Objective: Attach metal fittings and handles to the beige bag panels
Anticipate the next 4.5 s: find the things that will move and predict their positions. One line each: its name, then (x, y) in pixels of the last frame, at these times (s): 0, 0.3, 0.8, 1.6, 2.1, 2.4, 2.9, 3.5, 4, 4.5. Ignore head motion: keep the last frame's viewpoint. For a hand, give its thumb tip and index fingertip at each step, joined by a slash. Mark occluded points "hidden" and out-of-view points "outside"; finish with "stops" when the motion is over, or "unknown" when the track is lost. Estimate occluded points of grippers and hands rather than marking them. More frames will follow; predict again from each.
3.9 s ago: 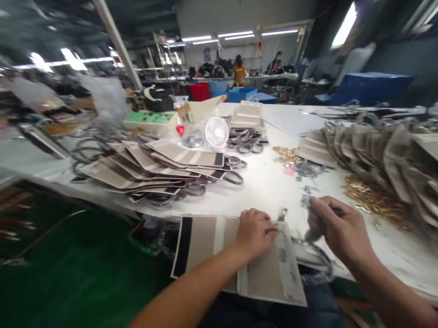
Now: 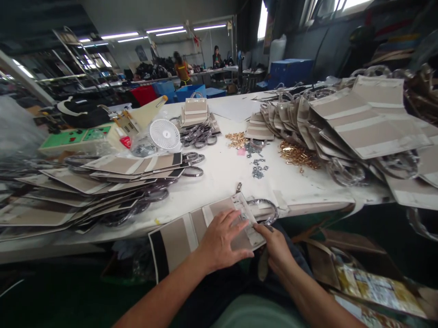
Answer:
beige and brown bag panel with handles: (204, 237) (204, 237) (228, 214) (210, 232) (207, 233) (208, 235) (209, 237) (207, 238) (206, 238) (194, 256)
slim hand tool with dark tip: (266, 251) (263, 250) (272, 244) (274, 214) (248, 202) (238, 203) (234, 210) (235, 209) (271, 224) (258, 248)
left hand: (250, 254)/(246, 221) (247, 265)/(247, 224) (249, 239)/(260, 214) (246, 254)/(250, 222) (247, 254)/(247, 221) (245, 255)/(246, 222) (245, 258)/(245, 223) (245, 257)/(245, 223) (246, 258)/(246, 226) (142, 256)/(156, 236)
right hand: (254, 224)/(256, 230) (254, 223)/(255, 228) (260, 215)/(261, 221) (282, 188)/(285, 203) (255, 181)/(259, 194) (231, 194)/(240, 207) (224, 207)/(234, 219) (231, 199)/(241, 213) (259, 214)/(270, 231) (240, 220)/(236, 202)

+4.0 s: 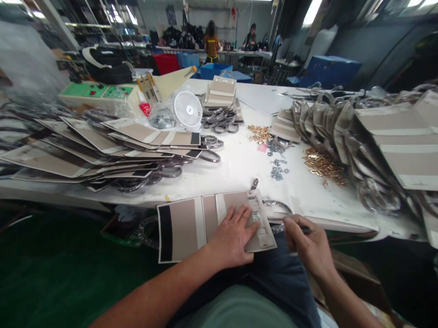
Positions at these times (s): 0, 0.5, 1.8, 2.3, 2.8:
beige and brown bag panel with handles: (216, 225) (227, 250) (252, 236) (244, 222) (226, 230)
slim hand tool with dark tip: (296, 231) (294, 257) hidden (310, 197) (265, 204)
left hand: (254, 256)/(260, 224) (179, 239)/(187, 217) unknown
right hand: (284, 218)/(291, 238) (284, 224)/(270, 200) (311, 183)/(291, 197) (288, 187)/(286, 188) (243, 200)/(238, 177)

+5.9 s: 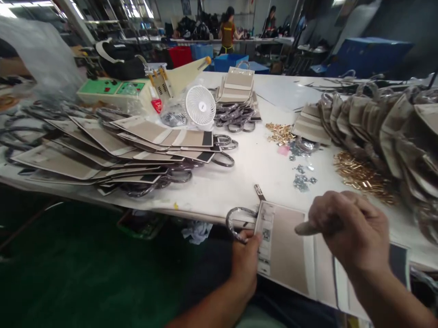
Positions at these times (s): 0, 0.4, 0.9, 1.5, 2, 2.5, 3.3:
beige and brown bag panel with handles: (325, 264) (330, 263) (330, 264) (320, 267) (332, 272) (335, 269) (323, 265)
slim hand tool with dark tip: (318, 226) (293, 228) (283, 225) (286, 231) (298, 218) (281, 221) (276, 223)
left hand: (262, 232)/(259, 238) (264, 229)/(260, 237) (264, 231)/(258, 246) (263, 231)/(258, 244) (265, 236)/(260, 245) (251, 237)/(251, 216) (257, 230)/(265, 210)
right hand: (330, 201)/(335, 226) (313, 209)/(317, 229) (274, 204)/(285, 226) (286, 215)/(296, 239) (282, 216)/(285, 220) (276, 220)/(272, 216) (273, 219)/(267, 218)

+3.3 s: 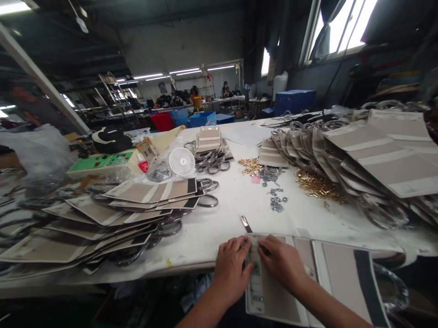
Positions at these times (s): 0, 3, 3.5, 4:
beige and brown bag panel with handles: (311, 281) hidden hidden (256, 264)

